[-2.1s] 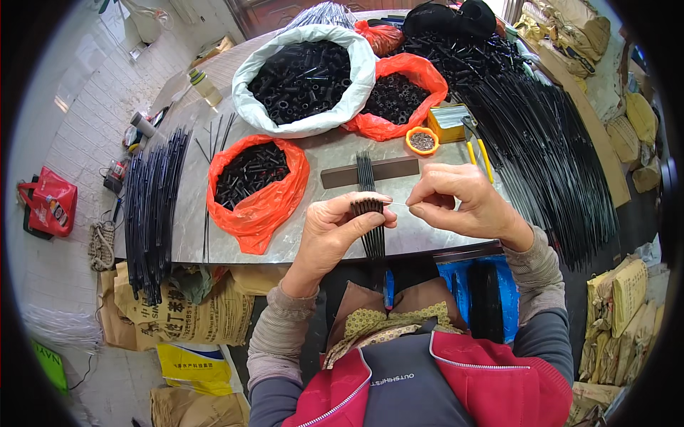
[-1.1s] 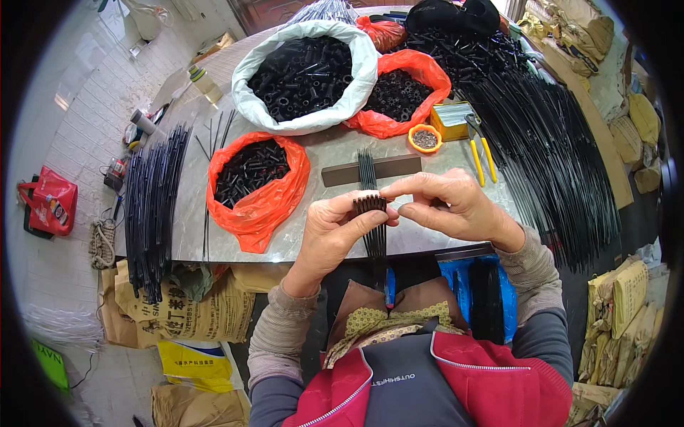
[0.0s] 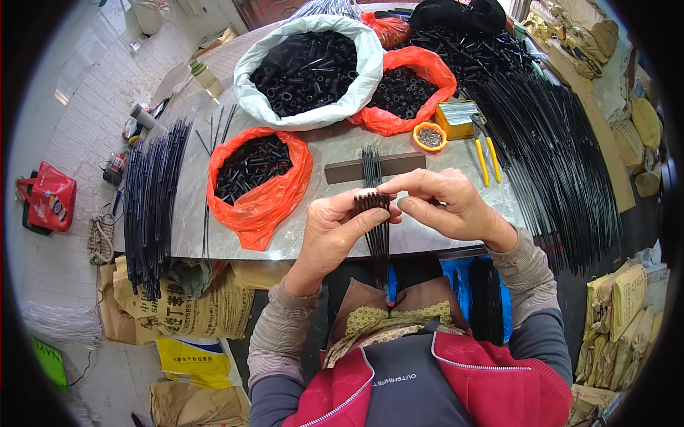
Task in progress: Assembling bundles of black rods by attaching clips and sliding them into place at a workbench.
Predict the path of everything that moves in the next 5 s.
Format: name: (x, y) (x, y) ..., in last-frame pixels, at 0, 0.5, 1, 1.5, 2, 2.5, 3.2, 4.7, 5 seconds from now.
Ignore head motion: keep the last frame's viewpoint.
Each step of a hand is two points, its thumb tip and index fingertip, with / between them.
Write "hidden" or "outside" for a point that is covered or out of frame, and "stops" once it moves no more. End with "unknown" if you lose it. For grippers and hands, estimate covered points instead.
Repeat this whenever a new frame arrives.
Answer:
thin silver wire: (394, 197) (393, 197) (394, 194) (395, 194) (391, 191) (391, 189) (386, 191) (382, 192) (380, 193)
right hand: (405, 206)/(384, 187) (401, 205)/(381, 190) (401, 200)/(384, 186) (397, 200)/(378, 188) (396, 198)/(377, 187) (394, 195)/(378, 186) (390, 196)/(374, 187) (390, 199)/(368, 189) (387, 204)/(370, 191)

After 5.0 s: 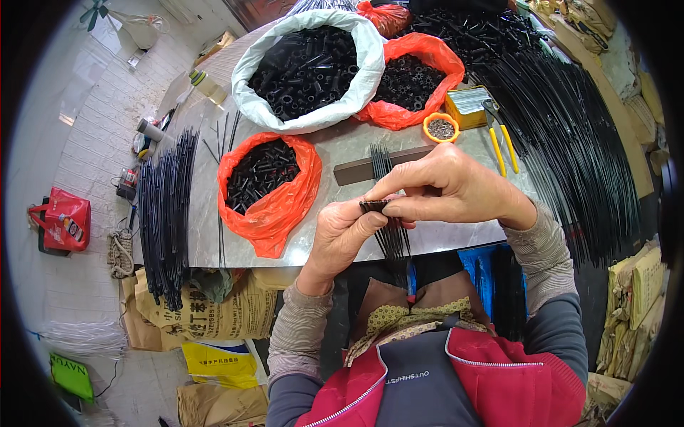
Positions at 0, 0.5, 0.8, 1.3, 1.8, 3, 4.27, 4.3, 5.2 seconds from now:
thin silver wire: (388, 201) (388, 201) (382, 198) (377, 202) (380, 207) (420, 303) (392, 244) stops
left hand: (382, 216)/(399, 208) (380, 214)/(403, 207) (380, 213)/(401, 213) (388, 219)/(404, 217) (384, 223)/(402, 198) (406, 272)/(407, 265) (403, 266)/(408, 252) stops
right hand: (395, 212)/(377, 199) (393, 217)/(381, 199) (388, 211)/(376, 195) (375, 232)/(365, 199) (374, 208)/(375, 197) (382, 214)/(387, 201) (388, 262)/(396, 219) stops

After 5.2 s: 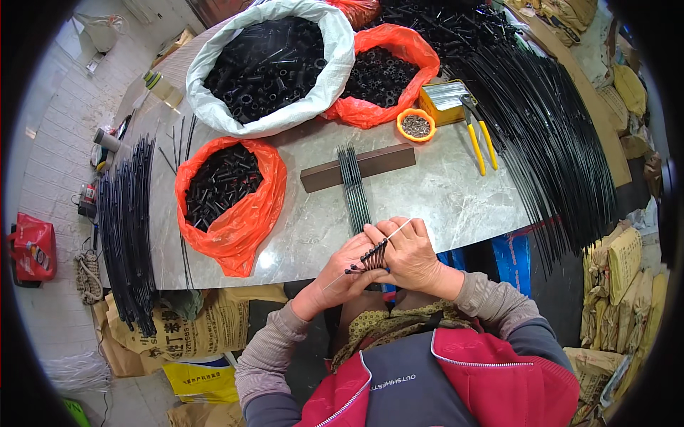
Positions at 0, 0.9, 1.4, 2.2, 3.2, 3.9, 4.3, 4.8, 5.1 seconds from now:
thin silver wire: (369, 253) (379, 262) (353, 286) (350, 287) (364, 296) (346, 286) (331, 276) (335, 273) (347, 271)
left hand: (384, 277)/(390, 255) (386, 277)/(385, 265) stops
right hand: (367, 276)/(371, 226) (377, 194)/(351, 186) (363, 189)/(349, 184) (418, 115)/(422, 110) (341, 211)/(342, 198) (362, 200)/(361, 194) (387, 148)/(390, 140) (448, 89)/(447, 88) (448, 79)/(451, 78)

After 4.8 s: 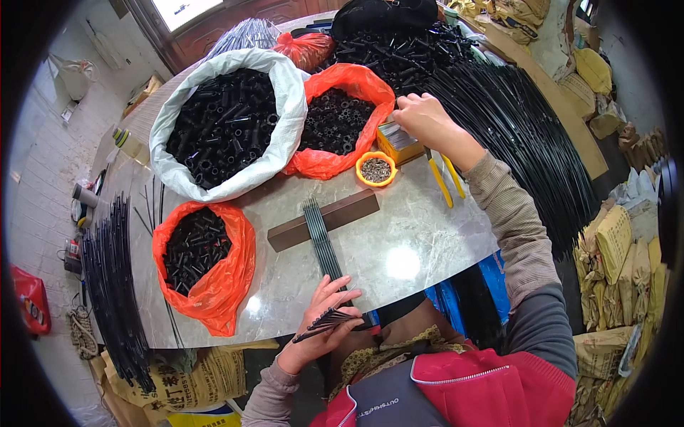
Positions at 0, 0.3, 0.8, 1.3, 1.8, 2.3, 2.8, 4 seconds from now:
thin silver wire: (314, 326) (326, 322) (355, 343) (355, 342) (356, 341) (353, 342) stops
thin silver wire: (402, 126) (397, 120) (331, 197) (328, 200) stops
right hand: (406, 123)/(405, 122) (404, 114)/(407, 112) (346, 196)/(345, 191) (344, 198)/(343, 193) stops

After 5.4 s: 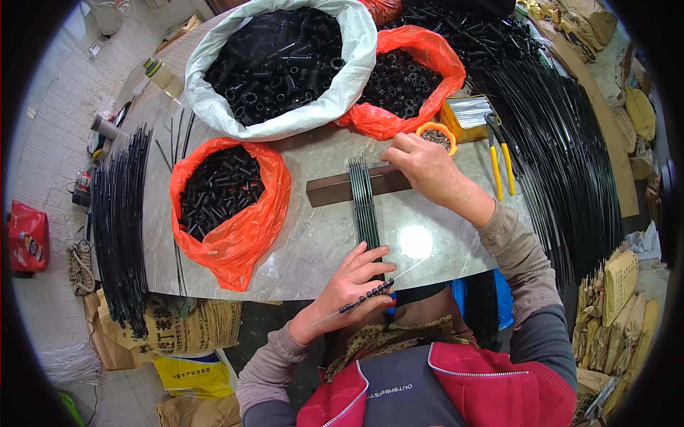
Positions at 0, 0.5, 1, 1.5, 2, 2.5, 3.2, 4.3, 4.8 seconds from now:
thin silver wire: (369, 296) (366, 295) (366, 298) (367, 297) (366, 297) (367, 299) (362, 297) (334, 319) (341, 307)
thin silver wire: (374, 162) (373, 162) (374, 162) (373, 160) (373, 161) (372, 160) (371, 161) (359, 168) (362, 166)
right hand: (398, 163)/(390, 158) (397, 163)/(389, 158) (397, 164)/(389, 158) (397, 163)/(391, 158) (398, 163)/(389, 158) (395, 160)/(387, 155) (396, 161)/(388, 156) (388, 172)/(370, 162) (386, 170)/(373, 161)

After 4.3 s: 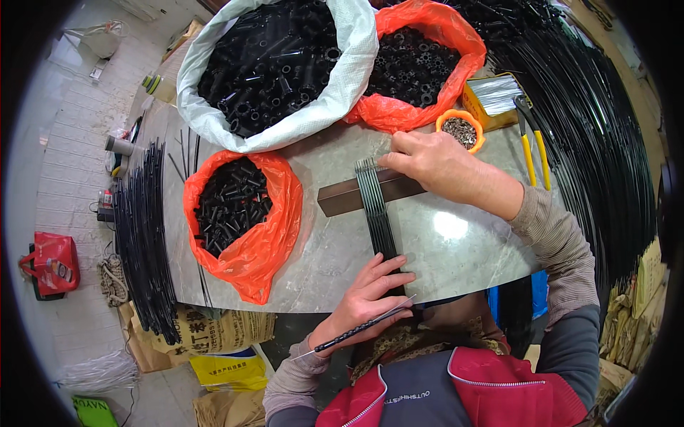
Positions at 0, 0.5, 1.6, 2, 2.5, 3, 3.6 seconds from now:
thin silver wire: (355, 331) (362, 318) (361, 310) (363, 313) (377, 310) (378, 300) (373, 296)
right hand: (409, 169)/(388, 160) (406, 168)/(390, 159) (398, 169)/(384, 161) (399, 170)/(374, 161) (400, 170)/(372, 162) (399, 168)/(374, 159) (396, 171)/(365, 162)

